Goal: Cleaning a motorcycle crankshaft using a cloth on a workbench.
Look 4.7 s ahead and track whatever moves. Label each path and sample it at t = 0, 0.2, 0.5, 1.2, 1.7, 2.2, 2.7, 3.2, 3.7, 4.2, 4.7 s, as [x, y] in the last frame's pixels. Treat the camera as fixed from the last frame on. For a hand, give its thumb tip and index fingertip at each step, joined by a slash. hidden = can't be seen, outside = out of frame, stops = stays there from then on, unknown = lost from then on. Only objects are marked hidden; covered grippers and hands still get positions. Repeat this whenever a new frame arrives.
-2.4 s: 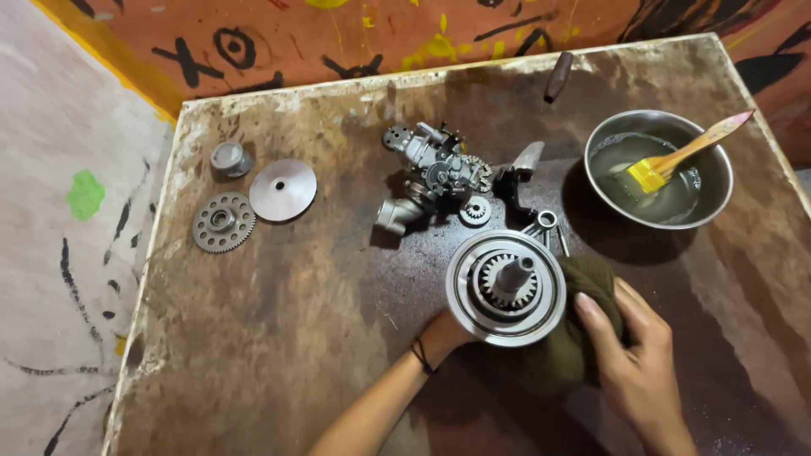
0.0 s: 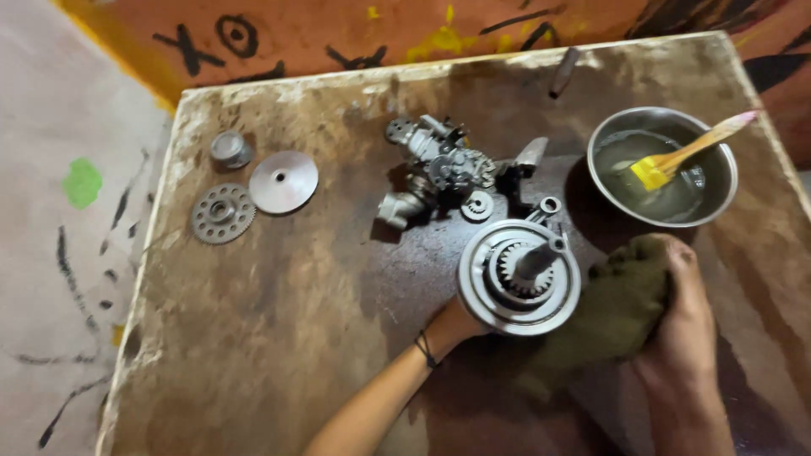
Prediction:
steel motorcycle crankshaft: hidden hidden hidden [548, 297] [497, 269] [525, 259] [524, 272] [519, 274] [493, 273] [486, 270] [534, 309]
olive green cloth: [606, 317] [632, 290] [589, 324] [617, 255] [566, 306] [598, 305] [585, 321] [535, 349] [523, 297] [552, 259] [667, 239]
right hand: [666, 252]/[637, 237] [705, 239]/[671, 218] [589, 327]/[601, 286] [617, 272]/[608, 245] [583, 293]/[569, 263] [546, 328]/[556, 288] [539, 342]/[556, 304] [506, 361]/[522, 313] [529, 336]/[510, 304] [510, 296]/[514, 243] [626, 285]/[583, 218]

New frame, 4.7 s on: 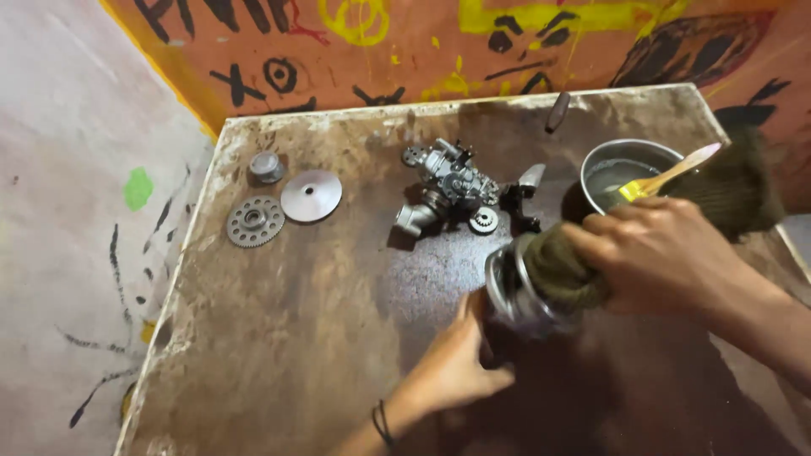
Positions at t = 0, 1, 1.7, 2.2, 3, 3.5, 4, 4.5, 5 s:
steel motorcycle crankshaft: [526, 289] [493, 288] [495, 289] [480, 304] [475, 292] [477, 304] [481, 304] [475, 293] [472, 291]
olive green cloth: [634, 228] [675, 164] [554, 258] [542, 275] [521, 328] [552, 366] [554, 355] [524, 348] [525, 359]
left hand: [517, 365]/[495, 282] [509, 334]/[471, 249] [516, 345]/[463, 236] [500, 342]/[468, 248] [494, 332]/[455, 249] [496, 351]/[459, 256] [499, 342]/[461, 255] [503, 318]/[450, 250] [494, 311]/[436, 255]
right hand: [602, 268]/[566, 212] [695, 197]/[689, 140] [493, 271]/[521, 235] [506, 326]/[523, 274] [499, 373]/[516, 299] [570, 406]/[549, 350] [564, 390]/[533, 340] [535, 371]/[511, 322] [537, 390]/[506, 339]

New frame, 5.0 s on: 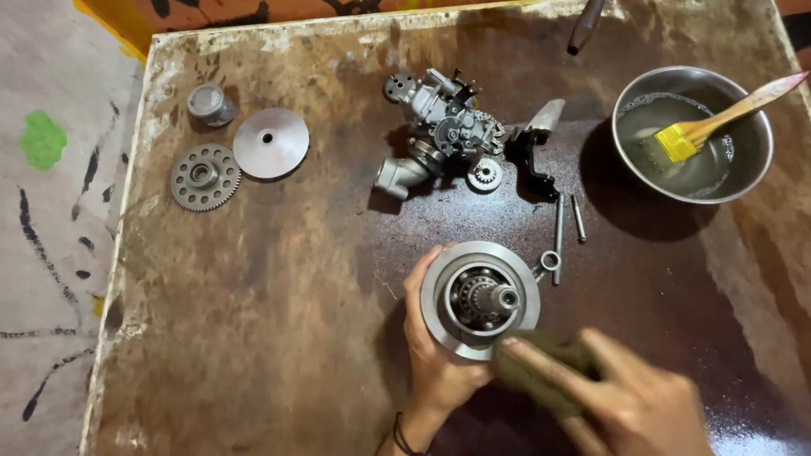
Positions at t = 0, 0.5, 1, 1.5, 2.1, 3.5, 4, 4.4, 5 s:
steel motorcycle crankshaft: [480, 300] [484, 300] [484, 307] [511, 330] [479, 315] [505, 292] [498, 294] [493, 300] [505, 316]
olive green cloth: [542, 370] [516, 374] [584, 337] [555, 280] [562, 303] [580, 286] [579, 297] [574, 298] [571, 277]
left hand: [508, 328]/[432, 250] [515, 329]/[444, 246] [525, 349]/[451, 249] [532, 365]/[480, 263] [502, 365]/[462, 251] [504, 348]/[506, 234] [506, 321]/[466, 258] [495, 314]/[474, 251] [507, 333]/[496, 261]
right hand: [554, 403]/[521, 350] [533, 401]/[495, 349] [600, 369]/[558, 320] [582, 325]/[531, 265] [593, 341]/[526, 293] [597, 324]/[569, 287] [582, 328]/[550, 277] [589, 339]/[545, 280] [603, 303]/[536, 264]

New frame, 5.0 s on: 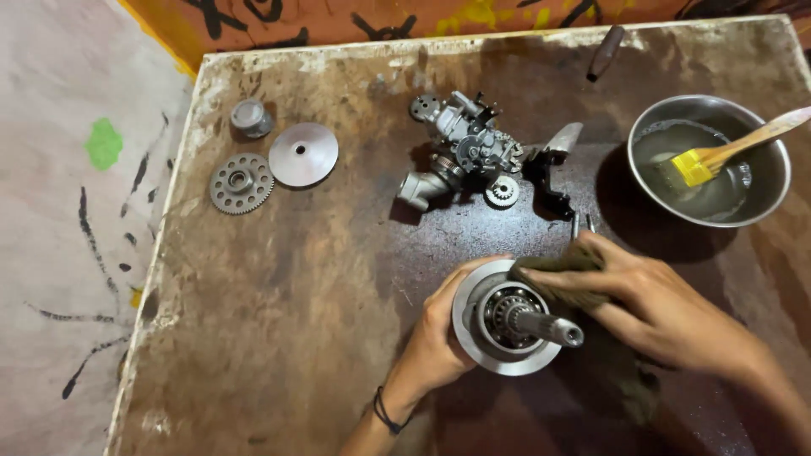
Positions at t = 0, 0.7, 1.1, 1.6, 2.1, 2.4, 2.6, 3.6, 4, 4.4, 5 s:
steel motorcycle crankshaft: [509, 317] [508, 321] [520, 330] [500, 314] [501, 312] [504, 310] [500, 305] [499, 297] [504, 306] stops
olive green cloth: [577, 285] [557, 249] [538, 259] [550, 263] [573, 309] [575, 317] [572, 369] [568, 360] [629, 321] [589, 296] [580, 346]
left hand: [511, 334]/[504, 263] [505, 333]/[502, 270] [509, 342]/[505, 279] [502, 330]/[499, 267] [502, 321]/[493, 258] [504, 320]/[491, 256] [503, 313]/[491, 251] [502, 307]/[493, 247] [508, 318]/[497, 255] [509, 319]/[498, 257] [504, 319]/[493, 253]
right hand: [607, 312]/[542, 270] [562, 243]/[513, 262] [548, 263]/[505, 285] [571, 313]/[530, 282] [579, 361]/[576, 318] [561, 371]/[552, 295] [561, 371]/[556, 295] [545, 383]/[551, 289] [609, 370]/[592, 288] [579, 312]/[570, 272] [566, 397]/[552, 325]

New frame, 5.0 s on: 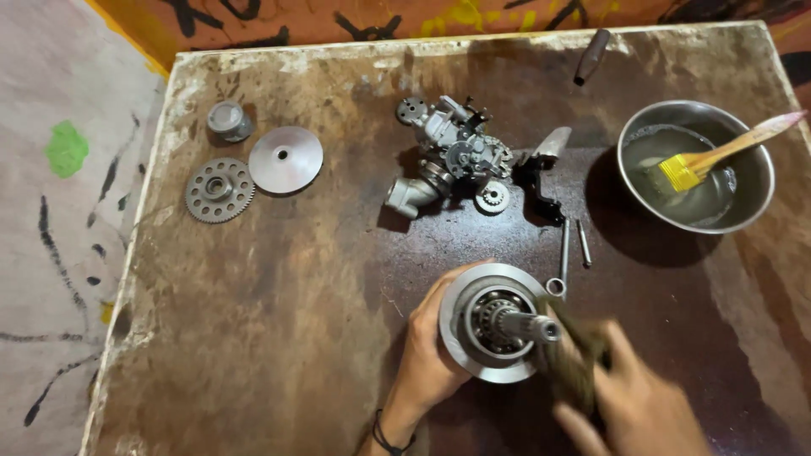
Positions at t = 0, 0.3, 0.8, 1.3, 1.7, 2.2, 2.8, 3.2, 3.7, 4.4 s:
olive green cloth: [577, 357] [566, 412] [528, 361] [545, 347] [567, 343] [545, 375] [553, 391] [569, 349] [571, 355] [569, 373]
left hand: [502, 335]/[489, 268] [497, 322]/[484, 267] [506, 324]/[490, 267] [505, 328]/[490, 272] [500, 328]/[489, 276] [497, 328]/[471, 268] [504, 336]/[490, 271] [499, 333]/[487, 270] [495, 335]/[487, 271] [498, 346]/[497, 278]
right hand: [564, 410]/[549, 337] [564, 431]/[556, 368] [531, 349]/[536, 306] [558, 346]/[560, 291] [579, 310]/[562, 294] [564, 403]/[553, 343] [571, 395]/[544, 351] [564, 376]/[538, 344] [569, 380]/[539, 343] [561, 377]/[541, 339]

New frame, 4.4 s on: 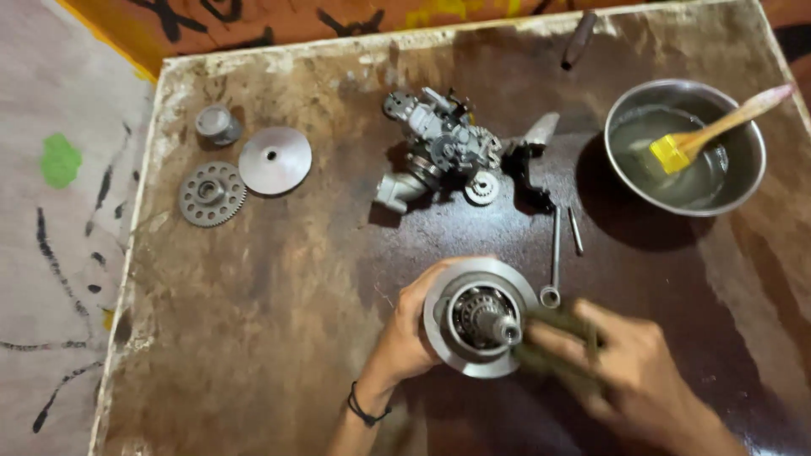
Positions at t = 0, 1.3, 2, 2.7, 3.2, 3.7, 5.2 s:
steel motorcycle crankshaft: [482, 317] [472, 316] [468, 313] [496, 306] [484, 296] [498, 295] [501, 310]
olive green cloth: [560, 352] [591, 320] [572, 311] [542, 377] [510, 363] [529, 367] [572, 289]
left hand: [487, 329]/[483, 261] [481, 331]/[479, 268] [476, 320]/[473, 259] [499, 318]/[480, 251] [467, 304]/[448, 255] [484, 307]/[460, 257] [516, 323]/[478, 261]
right hand: [554, 357]/[530, 320] [636, 341]/[645, 241] [544, 325]/[545, 286] [544, 383]/[552, 378] [509, 394]/[512, 371] [526, 386]/[494, 335] [550, 295]/[537, 256]

